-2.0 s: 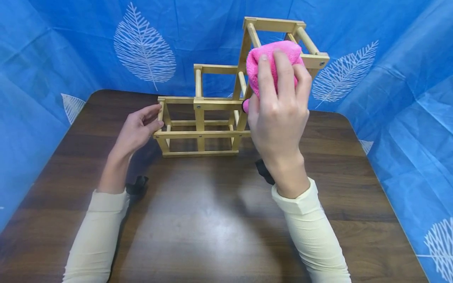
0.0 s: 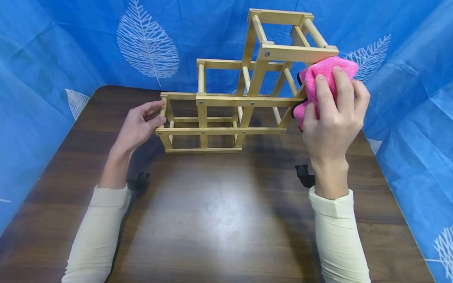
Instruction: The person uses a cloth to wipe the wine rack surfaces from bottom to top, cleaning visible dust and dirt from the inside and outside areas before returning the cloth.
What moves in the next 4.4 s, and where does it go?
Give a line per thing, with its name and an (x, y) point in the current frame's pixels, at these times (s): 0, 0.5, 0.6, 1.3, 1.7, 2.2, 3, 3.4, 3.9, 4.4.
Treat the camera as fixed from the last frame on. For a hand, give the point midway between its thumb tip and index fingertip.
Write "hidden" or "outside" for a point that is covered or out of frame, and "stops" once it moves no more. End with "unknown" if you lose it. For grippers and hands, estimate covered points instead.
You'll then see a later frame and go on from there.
pink cloth with black trim: (324, 85) (311, 104) (308, 109) (307, 94) (274, 89) (273, 112) (234, 115) (252, 117) (284, 118) (299, 110)
left hand: (164, 110) (165, 109) (165, 109) (165, 110) (164, 115) (164, 117) (164, 117) (161, 117) stops
right hand: (320, 80) (306, 105) (305, 108) (302, 90) (256, 87) (239, 104) (199, 107) (217, 107) (262, 110) (293, 108)

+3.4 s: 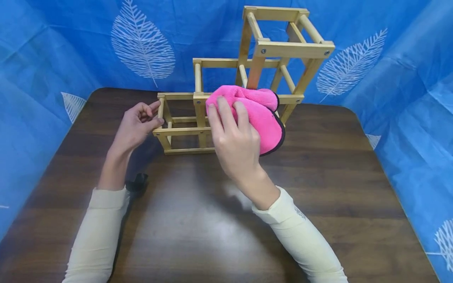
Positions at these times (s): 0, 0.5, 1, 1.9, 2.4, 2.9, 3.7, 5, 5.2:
pink cloth with black trim: (249, 116) (282, 116) (297, 108) (283, 134) (275, 136) (246, 135) (219, 144) (208, 148) (215, 144)
left hand: (158, 118) (158, 119) (157, 119) (158, 118) (161, 116) (164, 110) stops
right hand: (214, 106) (259, 108) (291, 106) (280, 131) (270, 134) (243, 136) (200, 139) (188, 144) (203, 144)

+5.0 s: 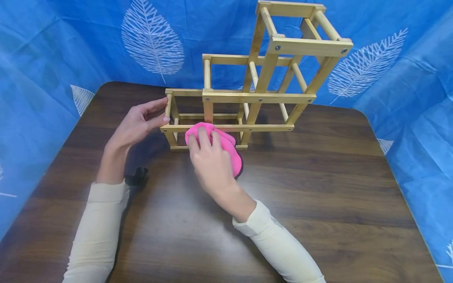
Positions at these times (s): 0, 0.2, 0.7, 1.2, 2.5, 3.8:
pink cloth with black trim: (215, 146) (223, 143) (250, 137) (284, 140) (254, 124) (213, 125)
right hand: (195, 142) (210, 142) (249, 137) (281, 132) (250, 123) (210, 119)

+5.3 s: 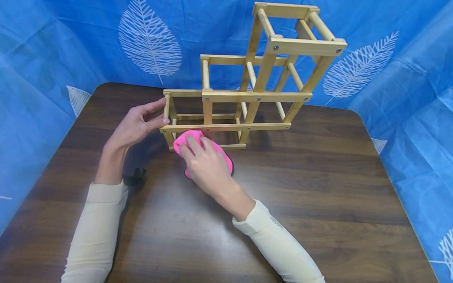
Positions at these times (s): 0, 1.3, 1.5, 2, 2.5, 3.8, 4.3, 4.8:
pink cloth with black trim: (202, 152) (225, 162) (234, 160) (255, 160) (245, 152) (293, 147) (313, 122) (328, 124)
left hand: (169, 108) (168, 111) (168, 110) (168, 110) (168, 109) (168, 107) (201, 92) (210, 82)
right hand: (183, 157) (201, 156) (211, 157) (236, 157) (243, 144) (300, 127) (333, 104) (352, 106)

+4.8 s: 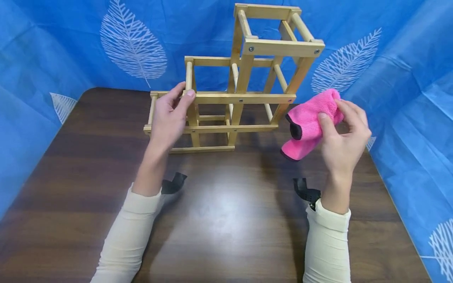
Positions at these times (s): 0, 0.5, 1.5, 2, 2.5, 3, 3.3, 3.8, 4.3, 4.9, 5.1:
wooden wine rack: (236, 90) (234, 99) (242, 102) (240, 109) (240, 111) (239, 113) (233, 109) stops
pink cloth with black trim: (311, 123) (339, 124) (316, 127) (335, 122) (350, 117) (324, 113) (317, 119) (295, 137) (281, 154) (262, 174) (260, 178)
left hand: (191, 84) (187, 74) (228, 91) (218, 87) (217, 90) (214, 86) (203, 99) (202, 109) stops
right hand: (334, 104) (365, 106) (333, 107) (360, 110) (368, 125) (308, 134) (303, 133) (281, 150) (268, 162) (251, 183) (252, 187)

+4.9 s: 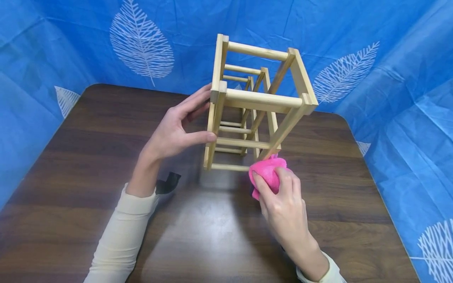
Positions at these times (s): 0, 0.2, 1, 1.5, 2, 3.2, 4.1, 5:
pink cloth with black trim: (267, 174) (264, 178) (249, 147) (229, 126) (231, 143) (232, 167) (272, 187) (247, 161)
right hand: (257, 182) (256, 186) (237, 164) (212, 130) (207, 154) (211, 181) (283, 200) (240, 161)

